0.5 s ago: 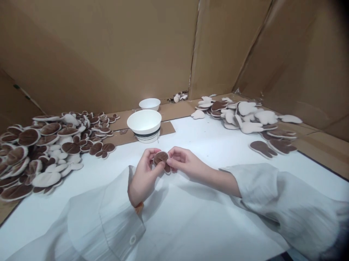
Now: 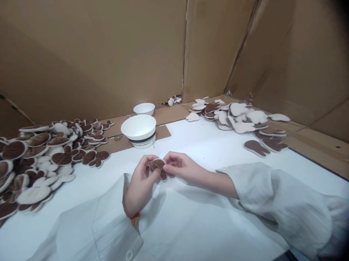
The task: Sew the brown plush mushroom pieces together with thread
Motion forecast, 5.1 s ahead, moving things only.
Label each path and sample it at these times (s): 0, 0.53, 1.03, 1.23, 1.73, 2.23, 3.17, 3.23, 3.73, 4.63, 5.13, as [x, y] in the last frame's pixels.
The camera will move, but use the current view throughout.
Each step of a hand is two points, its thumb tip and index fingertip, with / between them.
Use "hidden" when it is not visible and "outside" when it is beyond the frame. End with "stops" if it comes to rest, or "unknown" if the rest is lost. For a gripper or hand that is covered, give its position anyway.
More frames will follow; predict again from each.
brown plush rabbit-shaped piece: [159, 167] [158, 168] [159, 168] [160, 169] [160, 171] [160, 174] [161, 175] [161, 175] [161, 169] [162, 167] [165, 165]
left hand: [161, 168]/[160, 162] [161, 169]/[162, 166] [161, 169]/[161, 162] [162, 170]/[160, 162] [161, 171]/[161, 166] [161, 173]/[158, 163] [158, 170]/[155, 158] [157, 170]/[155, 158] [153, 165]/[154, 156] [157, 164]/[154, 162] [160, 165]/[160, 158]
right hand: [162, 168]/[165, 169] [163, 170]/[165, 171] [164, 167]/[164, 172] [165, 168]/[165, 172] [164, 177]/[163, 174] [166, 180]/[168, 176] [167, 183]/[166, 179] [167, 183]/[165, 179] [168, 175]/[167, 170] [168, 166]/[166, 161] [164, 172]/[165, 161]

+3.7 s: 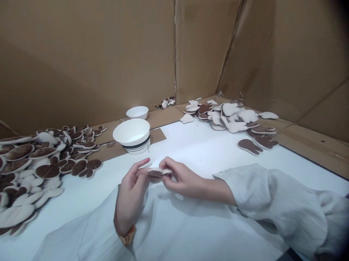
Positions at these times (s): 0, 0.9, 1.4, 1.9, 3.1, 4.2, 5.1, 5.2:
brown plush rabbit-shaped piece: [157, 174] [158, 172] [160, 169] [160, 167] [159, 167] [161, 169] [161, 172] [161, 173]
left hand: [148, 170]/[149, 160] [152, 169]/[149, 167] [155, 170]/[155, 162] [157, 171]/[155, 162] [154, 172]/[153, 164] [156, 171]/[155, 169] [163, 181]/[159, 161] [162, 181]/[160, 162]
right hand: [165, 180]/[163, 175] [164, 171]/[161, 166] [160, 177]/[160, 165] [160, 176]/[158, 163] [164, 171]/[160, 161] [166, 168]/[165, 167] [165, 174]/[163, 162] [165, 175]/[164, 162]

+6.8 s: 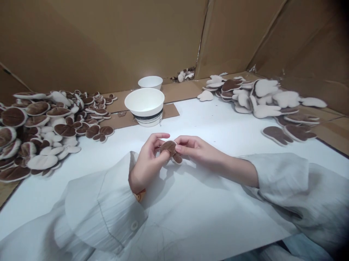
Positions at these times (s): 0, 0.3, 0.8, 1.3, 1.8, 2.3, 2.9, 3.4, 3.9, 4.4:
brown plush rabbit-shaped piece: [170, 150] [171, 151] [169, 147] [171, 150] [173, 142] [176, 142] [177, 144] [177, 139] [172, 140] [173, 144]
left hand: [172, 148]/[170, 136] [174, 146]/[170, 137] [166, 145]/[164, 134] [168, 147]/[164, 136] [164, 142]/[162, 128] [170, 145]/[170, 136] [170, 144]/[170, 140] [170, 147]/[169, 142] [169, 143]/[169, 135] [174, 146]/[170, 146]
right hand: [175, 147]/[175, 154] [176, 148]/[175, 155] [173, 153]/[175, 144] [173, 155]/[174, 153] [174, 146]/[177, 143] [177, 148]/[176, 140] [177, 148]/[181, 144] [178, 147]/[178, 132] [178, 143]/[178, 130] [179, 141]/[176, 141]

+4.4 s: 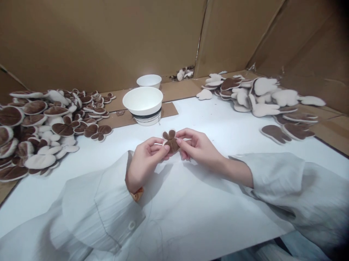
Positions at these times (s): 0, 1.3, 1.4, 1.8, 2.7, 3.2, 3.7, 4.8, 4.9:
brown plush rabbit-shaped piece: [171, 144] [175, 150] [175, 150] [175, 141] [176, 144] [178, 144] [174, 145] stops
left hand: [172, 146]/[169, 146] [173, 148]/[173, 150] [173, 147]/[173, 150] [171, 145]/[167, 150] [173, 147]/[170, 156] [177, 153]/[175, 158] [175, 150]/[171, 157] [175, 153]/[170, 160] [175, 153]/[170, 160]
right hand: [177, 141]/[174, 141] [174, 143]/[178, 153] [174, 142]/[180, 153] [172, 144]/[178, 149] [177, 152]/[178, 151] [182, 151]/[185, 152] [176, 151]/[179, 149] [177, 153]/[175, 152] [177, 154]/[175, 153]

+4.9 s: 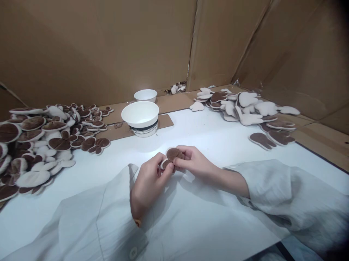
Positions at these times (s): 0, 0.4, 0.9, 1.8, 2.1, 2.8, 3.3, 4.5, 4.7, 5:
brown plush rabbit-shaped piece: [172, 157] [172, 158] [173, 160] [171, 160] [170, 158] [171, 162] [171, 160] [172, 165] stops
left hand: [172, 162]/[168, 170] [169, 163]/[169, 171] [170, 165]/[170, 173] [169, 164]/[170, 172] [167, 163]/[166, 171] [167, 167]/[167, 175] [167, 161]/[167, 169] [176, 164]/[175, 163] [174, 160]/[169, 162] [177, 167]/[171, 163]
right hand: [175, 163]/[173, 162] [177, 160]/[180, 165] [180, 156]/[186, 164] [180, 157]/[175, 169] [180, 154]/[174, 157] [179, 163]/[173, 155] [179, 155]/[175, 154] [176, 164]/[178, 166] [173, 168]/[173, 163] [175, 165]/[177, 162]

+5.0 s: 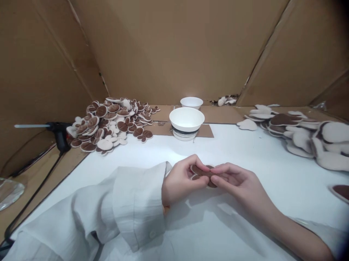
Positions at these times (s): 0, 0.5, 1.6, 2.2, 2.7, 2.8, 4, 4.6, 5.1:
brown plush rabbit-shaped piece: [206, 174] [206, 173] [207, 175] [205, 171] [203, 176] [203, 178] [207, 176] [202, 172] [203, 164]
left hand: [212, 179]/[206, 173] [206, 172]/[203, 173] [205, 174]/[200, 175] [206, 175]/[198, 173] [208, 180]/[196, 175] [206, 180]/[195, 176] unknown
right hand: [211, 177]/[211, 175] [213, 183]/[212, 170] [213, 184]/[212, 174] [213, 176]/[207, 168] [211, 179]/[210, 176] [212, 180]/[210, 177] [208, 189]/[206, 174] [215, 181]/[207, 175] [210, 170]/[208, 168]

